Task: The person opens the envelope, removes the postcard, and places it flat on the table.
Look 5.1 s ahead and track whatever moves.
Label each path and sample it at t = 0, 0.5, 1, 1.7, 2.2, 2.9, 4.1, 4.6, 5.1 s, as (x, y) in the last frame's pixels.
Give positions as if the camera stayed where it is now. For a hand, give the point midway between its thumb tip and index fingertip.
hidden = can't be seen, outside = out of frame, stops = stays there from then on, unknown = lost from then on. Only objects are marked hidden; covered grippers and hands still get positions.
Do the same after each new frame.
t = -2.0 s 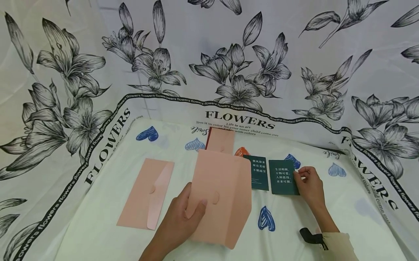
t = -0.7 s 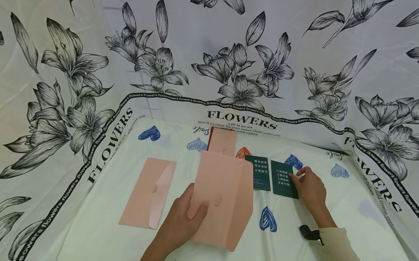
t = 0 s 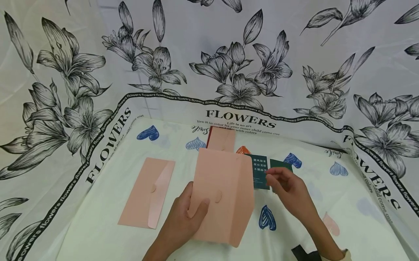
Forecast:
pink envelope: (219, 196) (221, 201) (220, 202) (220, 205) (220, 205) (219, 206) (148, 185) (145, 188) (146, 190)
left hand: (204, 196) (208, 199) (211, 202) (211, 202) (212, 207) (211, 203) (143, 178) (135, 181) (137, 185)
right hand: (264, 177) (239, 198) (236, 203) (234, 205) (231, 200) (225, 198) (229, 204) unknown

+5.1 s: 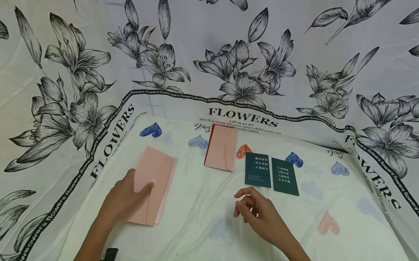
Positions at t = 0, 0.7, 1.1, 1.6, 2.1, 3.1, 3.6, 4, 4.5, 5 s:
pink envelope: (222, 147) (222, 147) (222, 147) (222, 148) (221, 148) (222, 160) (215, 178) (211, 186) (206, 195) (214, 200)
left hand: (140, 181) (137, 185) (138, 185) (154, 190) (163, 193) (186, 196) (195, 189) (195, 187) (191, 183) (200, 190)
right hand: (231, 201) (229, 197) (230, 183) (228, 158) (226, 157) (231, 176) (226, 197) (222, 207) (218, 217) (220, 204)

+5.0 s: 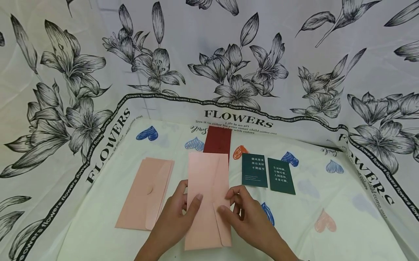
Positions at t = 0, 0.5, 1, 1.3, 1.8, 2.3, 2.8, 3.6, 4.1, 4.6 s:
pink envelope: (208, 199) (212, 200) (210, 198) (209, 196) (211, 197) (214, 197) (211, 195) (209, 194) (205, 192) (200, 189)
green postcard with four large white characters: hidden hidden (227, 199) (227, 197) (230, 199) (234, 199) (234, 196) (238, 195) (248, 193) (263, 190)
left hand: (197, 191) (202, 199) (197, 195) (194, 193) (194, 192) (199, 197) (197, 192) (193, 193) (189, 192) (185, 190)
right hand: (217, 205) (220, 208) (233, 204) (243, 195) (234, 196) (229, 200) (237, 196) (246, 194) (260, 192) (276, 191)

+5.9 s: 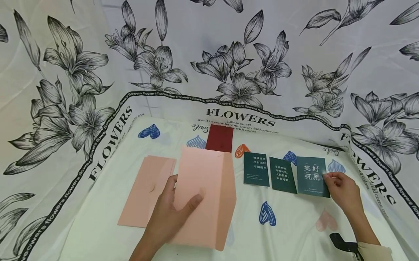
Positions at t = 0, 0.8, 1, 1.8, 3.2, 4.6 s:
pink envelope: (200, 196) (205, 201) (206, 202) (204, 204) (224, 210) (190, 200)
left hand: (190, 187) (194, 190) (195, 191) (196, 192) (218, 203) (182, 190)
right hand: (325, 176) (321, 180) (319, 182) (317, 179) (240, 203) (226, 204)

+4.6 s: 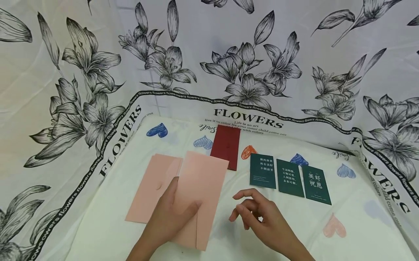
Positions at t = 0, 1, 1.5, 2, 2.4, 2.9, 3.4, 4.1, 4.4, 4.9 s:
pink envelope: (198, 199) (158, 184) (158, 186) (152, 188) stops
dark red envelope: (225, 147) (225, 147) (225, 147) (225, 147) (225, 147) (225, 147) (226, 147) (226, 156) (223, 164) (218, 186)
left hand: (189, 189) (145, 174) (141, 179) (143, 182) (153, 185) (170, 193) (175, 196) (182, 193) (192, 192) (200, 190)
right hand: (233, 204) (240, 201) (237, 199) (234, 179) (232, 159) (231, 157) (232, 160) (234, 173) (232, 185) (227, 206)

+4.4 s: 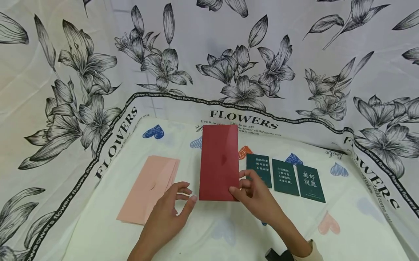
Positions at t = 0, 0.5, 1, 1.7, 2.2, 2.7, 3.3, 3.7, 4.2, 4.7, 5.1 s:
dark red envelope: (219, 162) (213, 183) (203, 197) (214, 205) (212, 204) (209, 197) (209, 197) (214, 200) (213, 197) stops
green postcard with four large white characters: hidden hidden hidden hidden hidden hidden (224, 187) (229, 197) (233, 196) stops
left hand: (189, 192) (197, 190) (193, 187) (207, 199) (205, 197) (198, 193) (197, 191) (202, 195) (198, 194) (197, 191) (195, 191)
right hand: (229, 184) (224, 206) (216, 217) (218, 202) (221, 199) (235, 195) (237, 198) (228, 203) (232, 203) (237, 200) (243, 199)

